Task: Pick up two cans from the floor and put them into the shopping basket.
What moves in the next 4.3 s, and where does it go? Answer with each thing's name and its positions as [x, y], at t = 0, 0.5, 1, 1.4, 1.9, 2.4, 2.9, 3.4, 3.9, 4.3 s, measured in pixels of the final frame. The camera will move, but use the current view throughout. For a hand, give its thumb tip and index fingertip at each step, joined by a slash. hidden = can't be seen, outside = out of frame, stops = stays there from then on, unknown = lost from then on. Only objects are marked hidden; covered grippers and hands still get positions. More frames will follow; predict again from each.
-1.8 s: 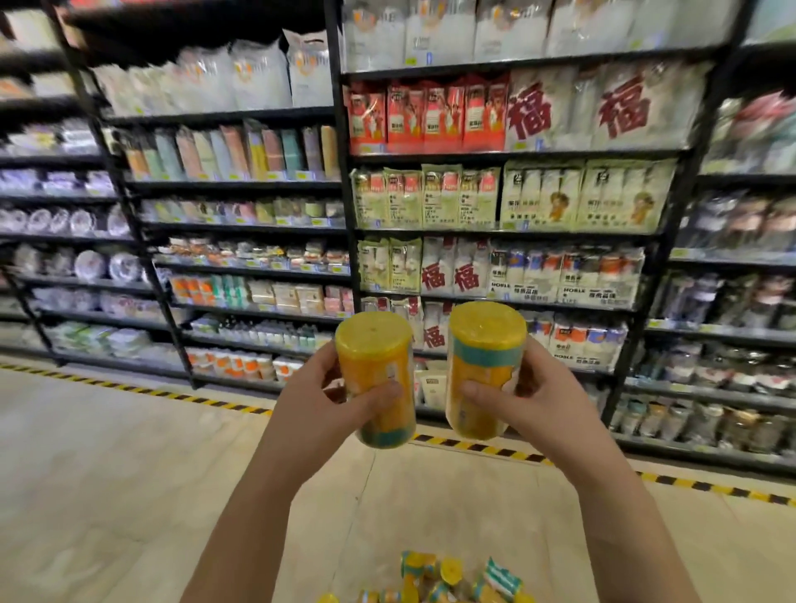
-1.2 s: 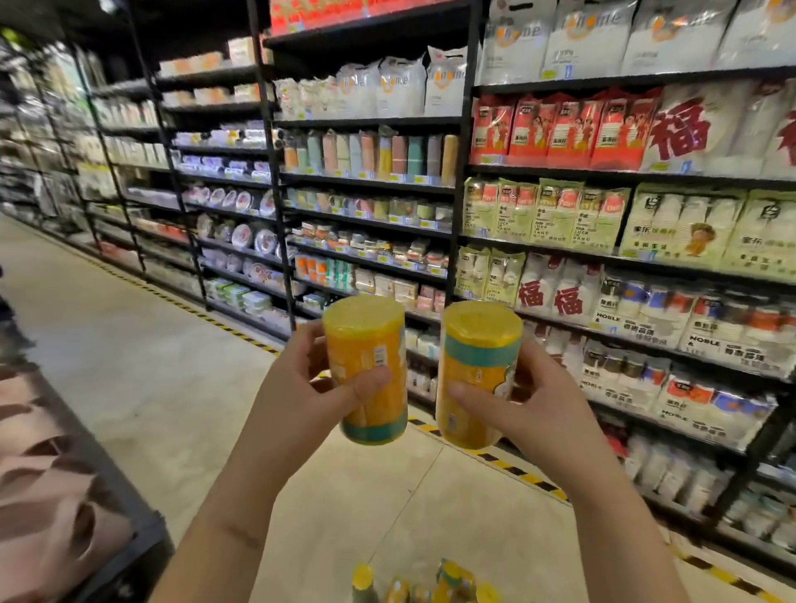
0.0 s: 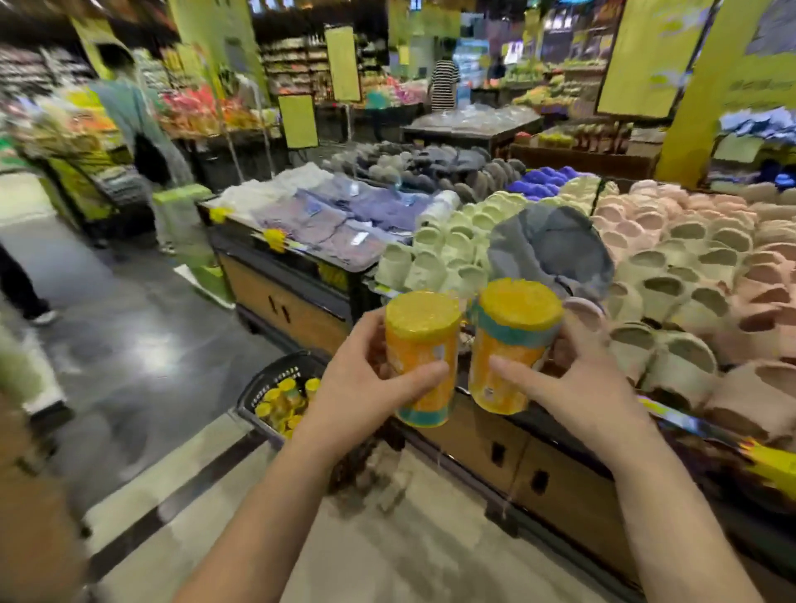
orange can with yellow ends and teal band: [422, 358] [280, 292] [234, 267] [220, 280] [253, 359] [279, 414] [281, 419] [274, 424] stops
orange can with yellow ends and teal band: [512, 346] [328, 258] [278, 238] [250, 259] [273, 325] [287, 369] [287, 381] [278, 404] stops
left hand: [445, 367]/[414, 317] [296, 295]/[270, 271] [246, 269]/[221, 246] [231, 284]/[213, 268] [261, 360]/[250, 349] [274, 417]/[273, 402] [269, 426]/[273, 408] [261, 432]/[265, 418] [263, 393]/[261, 386] [251, 299]/[249, 287]
right hand: [495, 365]/[515, 305] [322, 278]/[328, 247] [275, 256]/[276, 231] [248, 276]/[252, 257] [272, 338]/[271, 323] [289, 381]/[287, 365] [287, 394]/[287, 377] [280, 415]/[277, 400] [278, 389]/[277, 383] [268, 290]/[266, 281]

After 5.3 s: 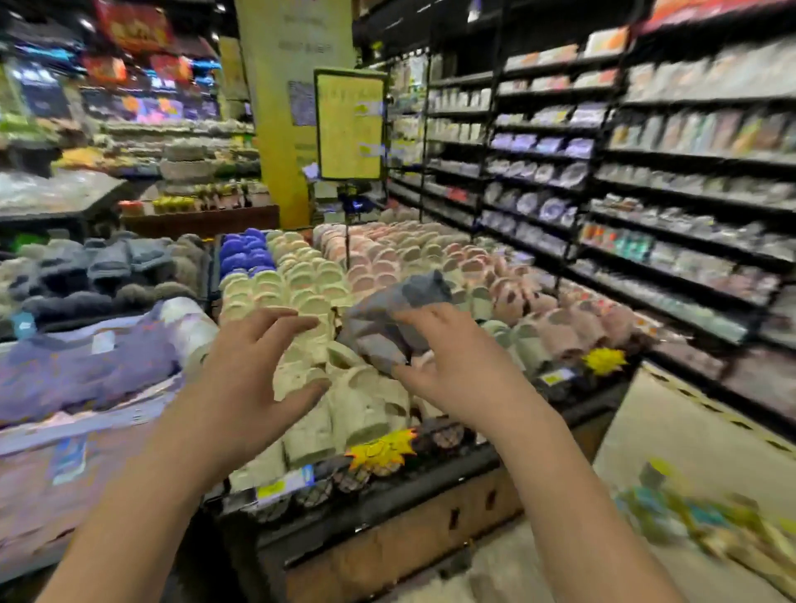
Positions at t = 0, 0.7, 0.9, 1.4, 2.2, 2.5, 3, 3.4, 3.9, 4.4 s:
teal can with yellow ends: hidden [674, 537] [674, 537] [674, 537] [674, 537] [674, 537] [674, 537] [680, 538] [691, 512] [705, 491]
orange can with yellow ends and teal band: hidden hidden [735, 550] [735, 550] [735, 550] [735, 550] [735, 550] [735, 550] [735, 550] [756, 522]
left hand: [327, 383]/[317, 328] outside outside outside outside [772, 493]/[753, 480] [704, 537]/[688, 517] [695, 546]/[676, 524] [711, 523]/[694, 499] [726, 499]/[707, 476]
right hand: [393, 359]/[395, 307] outside outside outside outside outside [757, 538]/[756, 534] [756, 545]/[757, 541] [734, 531]/[755, 542] [753, 513]/[767, 511]

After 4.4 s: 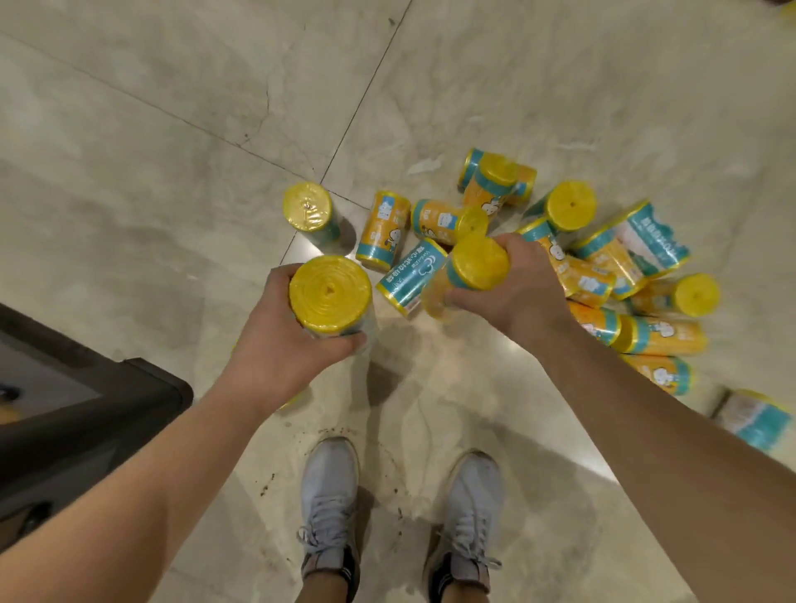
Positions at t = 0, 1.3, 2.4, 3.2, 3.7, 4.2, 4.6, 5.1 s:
teal can with yellow ends: [333, 302] hidden hidden hidden hidden hidden outside outside
orange can with yellow ends and teal band: [465, 275] hidden hidden hidden hidden hidden outside outside

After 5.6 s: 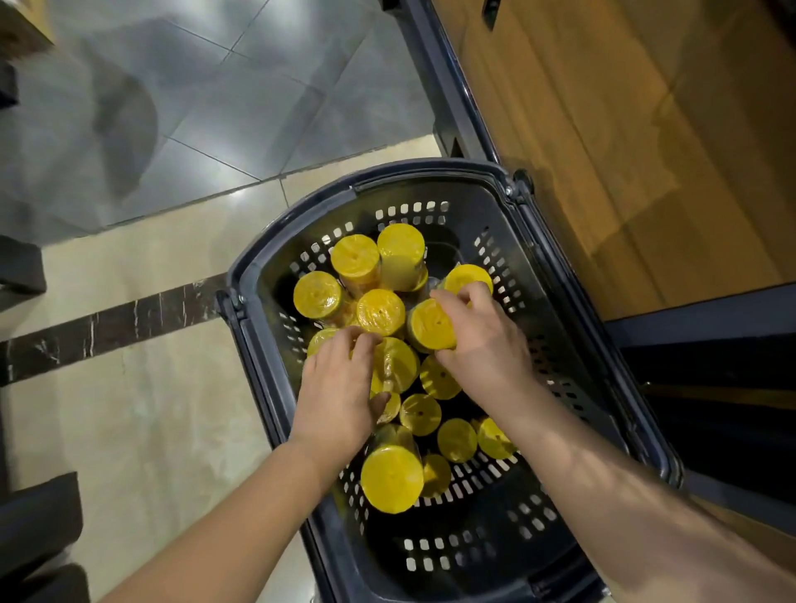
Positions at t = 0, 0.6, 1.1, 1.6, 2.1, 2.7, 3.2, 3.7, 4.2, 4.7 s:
left hand: [389, 398]/[378, 335] [361, 348]/[345, 283] unknown
right hand: [439, 347]/[436, 286] [472, 288]/[480, 255] unknown

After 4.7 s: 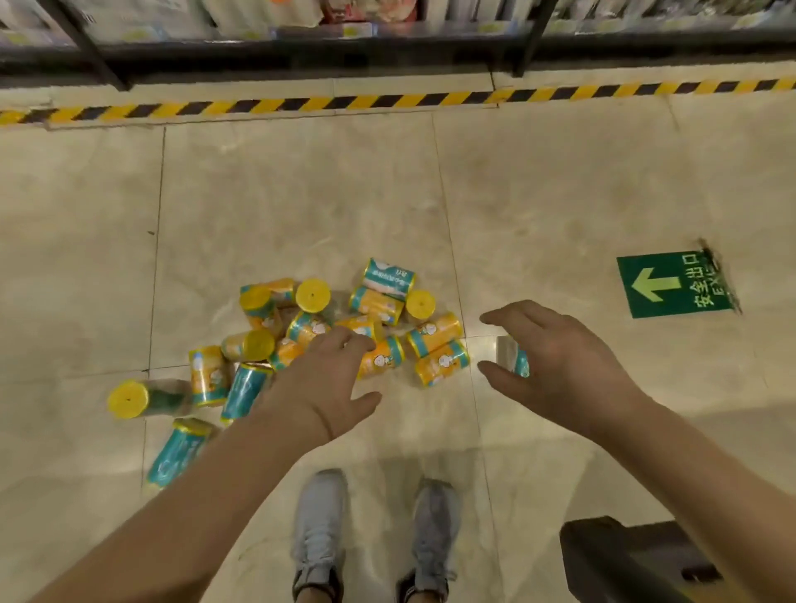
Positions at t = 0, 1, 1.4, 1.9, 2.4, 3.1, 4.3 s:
orange can with yellow ends and teal band: [379, 357] [377, 355] [376, 339] [362, 308] hidden hidden hidden
orange can with yellow ends and teal band: [442, 362] [442, 362] [441, 367] [461, 333] hidden hidden hidden
left hand: [383, 394]/[373, 343] [390, 369]/[385, 340] [389, 358]/[372, 323] [379, 334]/[357, 287] unknown
right hand: [484, 370]/[487, 327] [446, 362]/[457, 348] [436, 351]/[457, 365] [450, 342]/[477, 315] unknown

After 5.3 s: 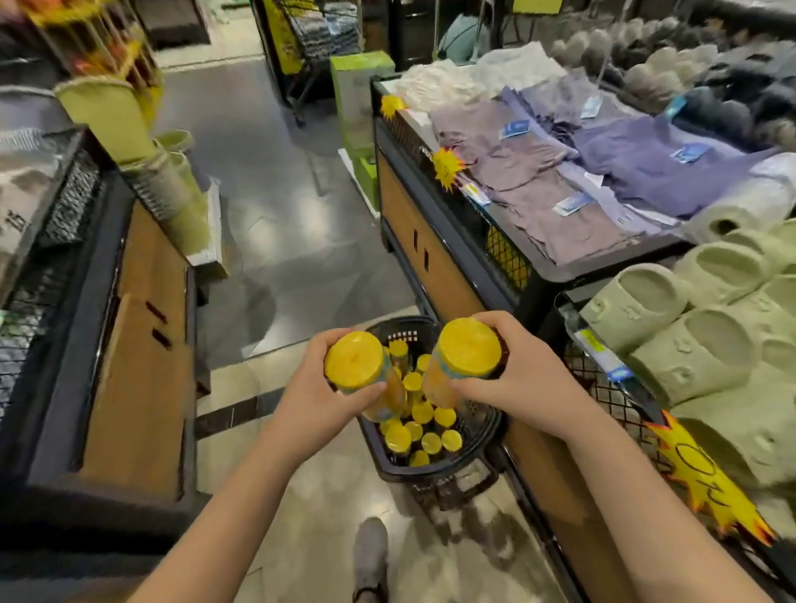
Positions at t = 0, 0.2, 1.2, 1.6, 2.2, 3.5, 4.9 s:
orange can with yellow ends and teal band: [366, 375] [362, 353] [386, 408] [385, 415] [390, 422] [407, 336] hidden
orange can with yellow ends and teal band: [460, 361] [439, 331] [432, 395] [431, 398] [419, 412] [427, 336] hidden
left hand: [386, 387]/[358, 334] [378, 363]/[357, 323] [390, 414]/[386, 385] [387, 419]/[384, 392] [381, 419]/[384, 405] [422, 263]/[424, 225] unknown
right hand: [451, 386]/[466, 324] [425, 353]/[443, 305] [426, 402]/[429, 376] [425, 405]/[429, 378] [416, 418]/[417, 392] [477, 274]/[477, 235] unknown

